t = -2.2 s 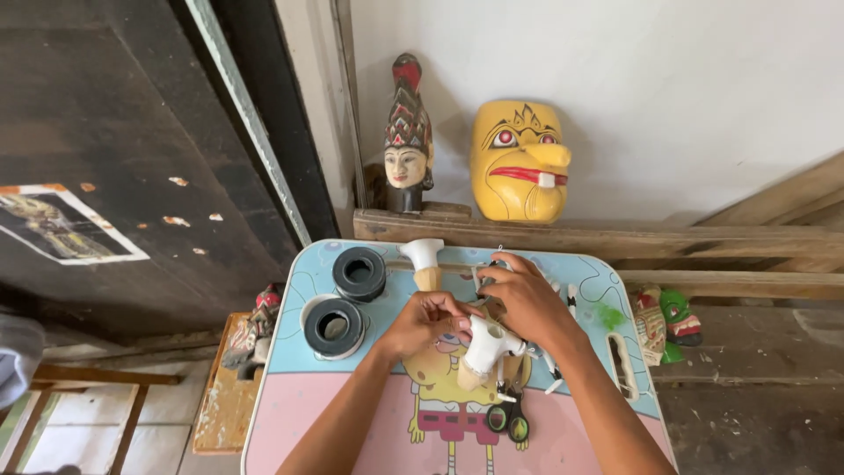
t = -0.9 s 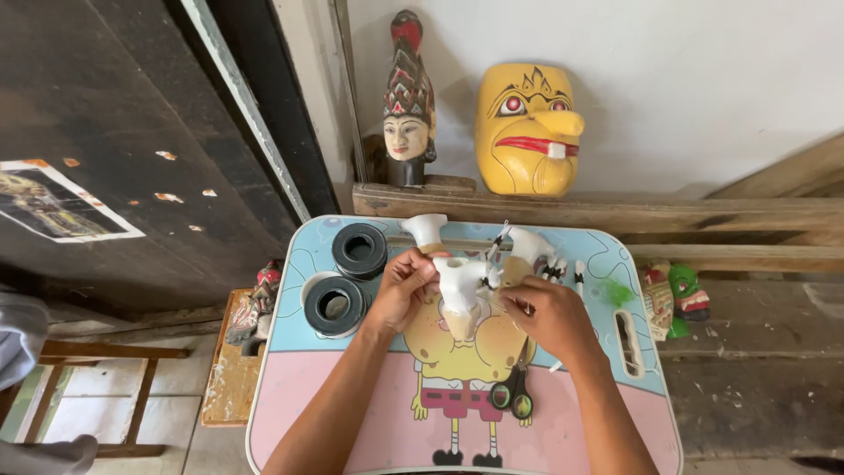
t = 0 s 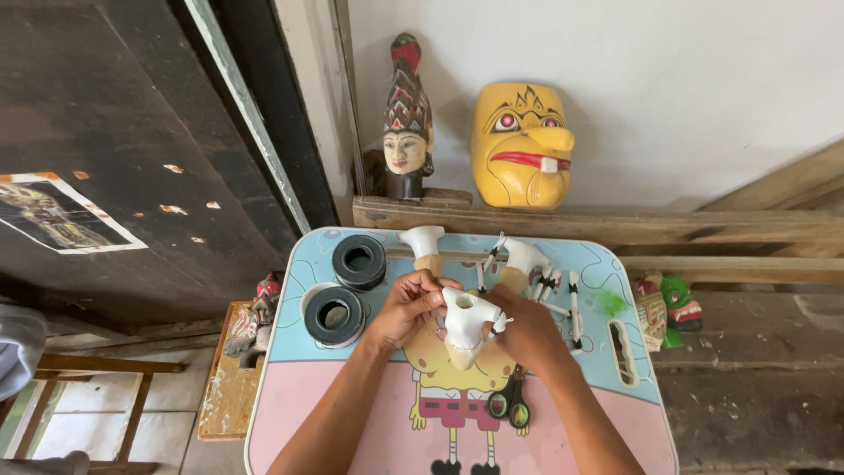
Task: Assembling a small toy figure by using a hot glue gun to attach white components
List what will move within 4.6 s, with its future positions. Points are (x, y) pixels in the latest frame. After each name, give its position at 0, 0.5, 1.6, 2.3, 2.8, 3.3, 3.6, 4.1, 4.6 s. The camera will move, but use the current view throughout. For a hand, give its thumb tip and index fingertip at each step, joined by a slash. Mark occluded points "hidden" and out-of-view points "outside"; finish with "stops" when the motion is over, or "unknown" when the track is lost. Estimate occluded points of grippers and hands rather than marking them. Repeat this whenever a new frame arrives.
white and tan wooden puppet torso: (466, 326) (480, 308) (489, 323) (492, 330) (492, 332) (495, 333) (487, 333) (481, 330) (478, 328)
left hand: (442, 296)/(437, 296) (460, 295)/(454, 293) (468, 303)/(464, 303) (476, 308)/(473, 308) (482, 310)/(477, 310) (492, 311)/(483, 317) (488, 306)/(481, 311) (479, 298)/(474, 305) (472, 293)/(469, 299)
right hand: (491, 333)/(482, 312) (525, 294)/(519, 290) (518, 299)/(510, 296) (514, 300)/(507, 298) (509, 301)/(503, 299) (500, 306)/(495, 301) (503, 304)/(497, 301) (507, 312)/(492, 303) (493, 334)/(487, 301)

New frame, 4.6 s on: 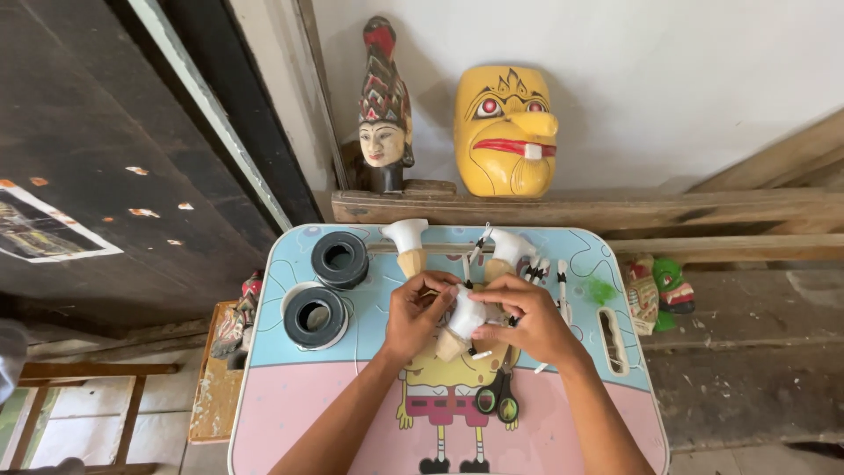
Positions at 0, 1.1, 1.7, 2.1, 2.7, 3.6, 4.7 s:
white and tan wooden puppet torso: (462, 323) (463, 329) (460, 328) (457, 328) (463, 341) (465, 339) (467, 350)
left hand: (455, 288)/(452, 294) (464, 293)/(456, 297) (458, 292)/(454, 296) (455, 288)/(451, 290) (474, 304)/(466, 305) (462, 294)/(457, 296) (474, 306)/(469, 306)
right hand: (477, 330)/(471, 296) (471, 326)/(466, 294) (477, 327)/(475, 312) (481, 312)/(475, 315) (481, 289)/(475, 290) (504, 297)/(485, 277) (472, 305)/(466, 295)

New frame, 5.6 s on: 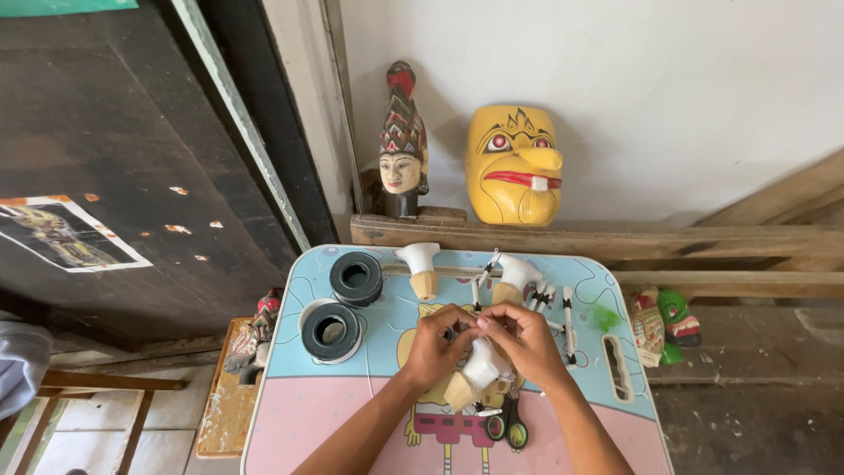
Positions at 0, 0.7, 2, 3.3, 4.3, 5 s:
left hand: (486, 329)/(480, 328) (480, 318)/(475, 318) (476, 317)/(469, 298) (480, 317)/(480, 310) stops

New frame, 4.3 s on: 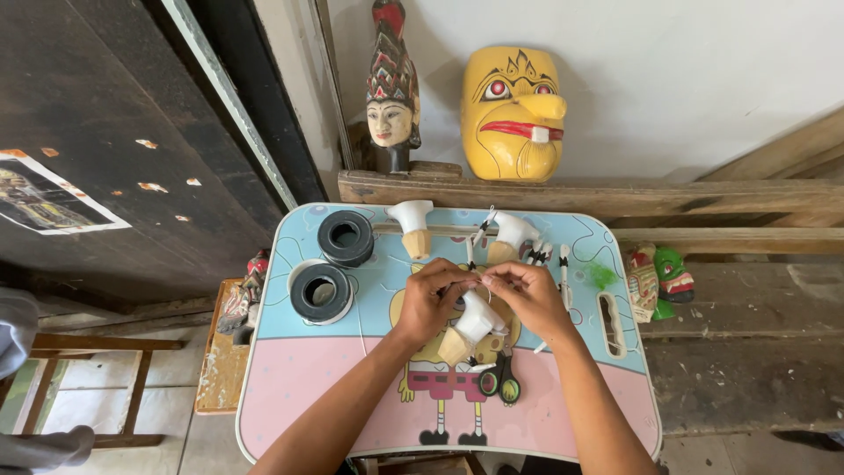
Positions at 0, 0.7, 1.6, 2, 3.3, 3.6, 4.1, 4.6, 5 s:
left hand: (474, 280)/(478, 275) (473, 278)/(474, 272) (474, 282)/(478, 275) (471, 280)/(473, 276) (460, 267)/(459, 269) (467, 272)/(467, 273) (468, 274)/(472, 275) (467, 274)/(470, 276) (470, 275)/(470, 268)

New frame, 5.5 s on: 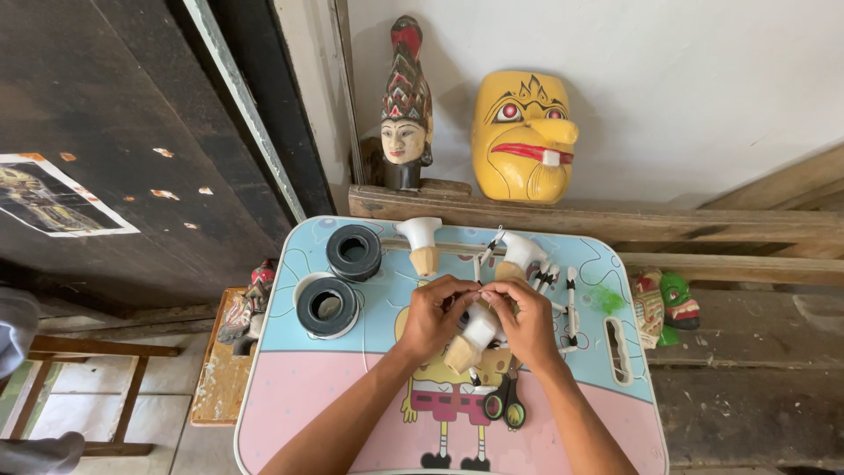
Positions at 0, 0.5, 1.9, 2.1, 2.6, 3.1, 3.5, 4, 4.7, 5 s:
left hand: (478, 294)/(483, 285) (478, 293)/(481, 291) (479, 299)/(479, 296) (479, 299)/(479, 293) (482, 299)/(485, 292) (474, 294)/(479, 292) (464, 288)/(469, 287) (470, 289)/(471, 284) (455, 275)/(458, 274) (453, 274)/(456, 273)
right hand: (486, 290)/(481, 289) (489, 293)/(484, 288) (489, 301)/(479, 302) (490, 297)/(479, 301) (491, 298)/(482, 298) (486, 303)/(478, 295) (482, 308)/(476, 292) (496, 298)/(490, 296) stops

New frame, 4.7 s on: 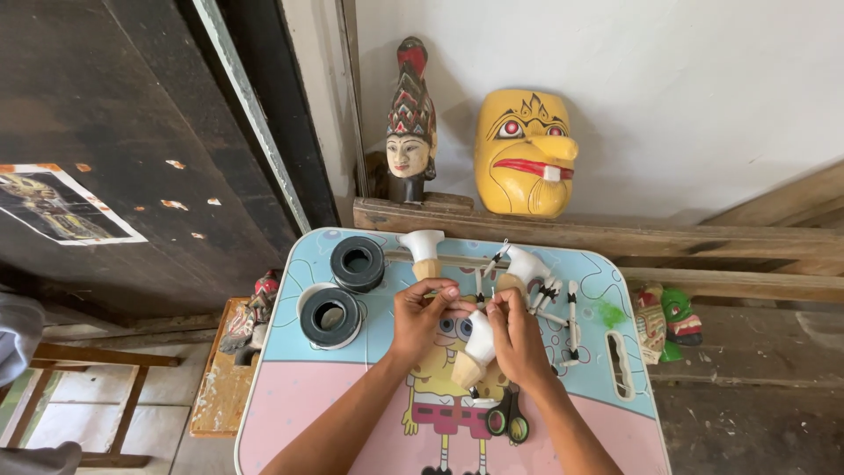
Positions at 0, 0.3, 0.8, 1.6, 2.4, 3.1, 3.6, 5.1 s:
white and tan wooden puppet torso: (476, 350) (486, 354) (503, 354) (487, 361) stops
white jointed puppet arm with black bands: (572, 319) (572, 319) (572, 319) (572, 319) (572, 319) (572, 319) (544, 354) (505, 278)
left hand: (456, 287)/(460, 286) (454, 286)/(458, 286) (444, 281)/(444, 278) (477, 312)/(476, 307) (475, 310)/(479, 309) (469, 302)/(469, 305) (467, 299)/(464, 305) (475, 313)/(478, 316)
right hand: (494, 307)/(492, 306) (497, 310)/(495, 309) (511, 309)/(504, 311) (480, 321)/(475, 293) (475, 324)/(469, 307) (508, 307)/(498, 304) (533, 317)/(539, 307) (518, 295)/(522, 289)

